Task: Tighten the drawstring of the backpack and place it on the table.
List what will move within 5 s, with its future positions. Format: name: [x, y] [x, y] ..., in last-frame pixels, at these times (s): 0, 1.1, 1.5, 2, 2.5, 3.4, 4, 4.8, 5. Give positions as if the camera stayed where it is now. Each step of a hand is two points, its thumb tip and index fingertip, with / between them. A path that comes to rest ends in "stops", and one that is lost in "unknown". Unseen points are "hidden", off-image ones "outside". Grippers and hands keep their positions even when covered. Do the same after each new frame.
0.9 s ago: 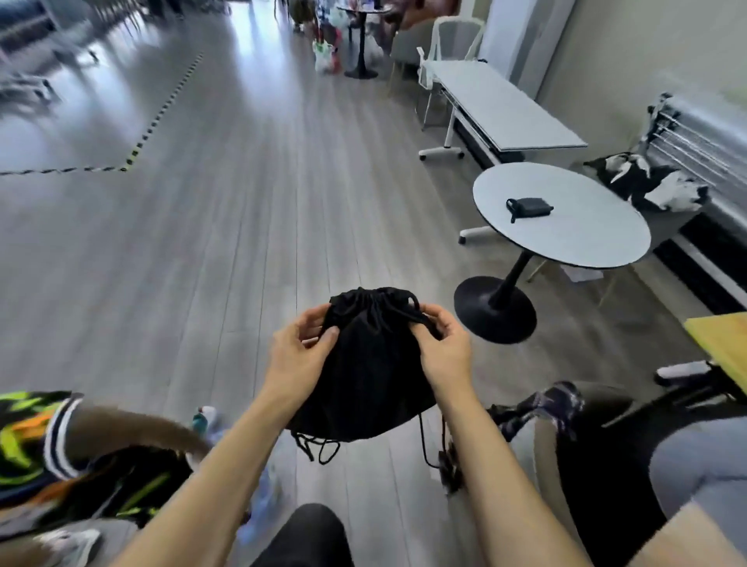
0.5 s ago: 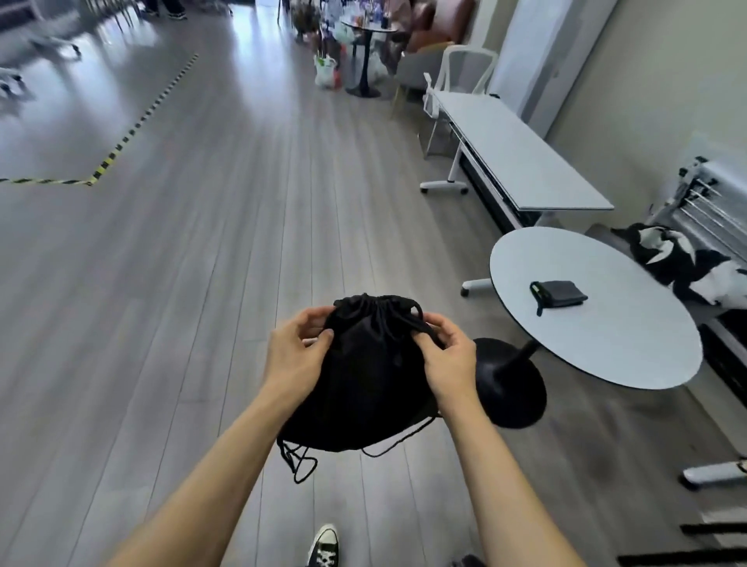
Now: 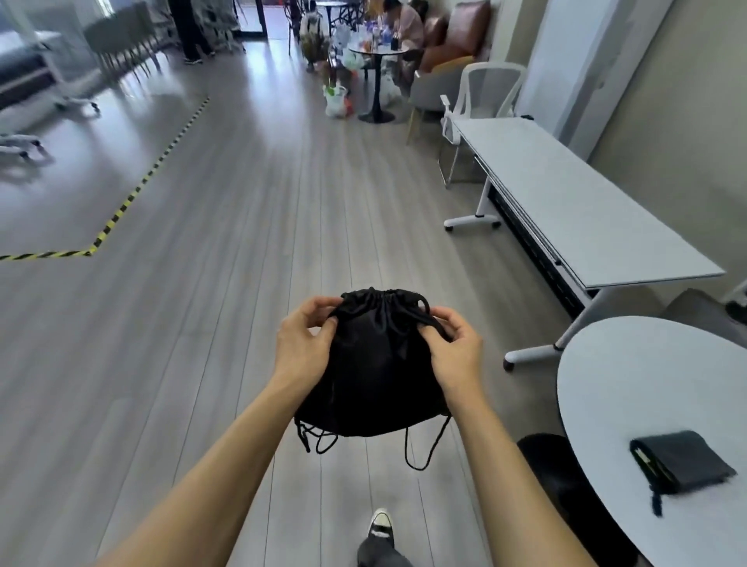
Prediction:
black drawstring backpack: [376, 366] [417, 107] [441, 80] [478, 74] [503, 95] [515, 129] [512, 130] [509, 116] [511, 106]
left hand: [334, 311]/[344, 296] [407, 92]/[412, 80] [433, 65]/[440, 59] [484, 59]/[490, 57] [514, 81]/[522, 78] [505, 124]/[512, 127] [473, 133]/[470, 134] [487, 112]/[485, 111] [499, 97]/[498, 100]
right hand: [417, 315]/[419, 305] [435, 94]/[437, 88] [456, 71]/[458, 64] [494, 66]/[498, 59] [525, 88]/[530, 85] [535, 130]/[539, 133] [484, 145]/[487, 155] [506, 141]/[508, 145] [523, 124]/[525, 126]

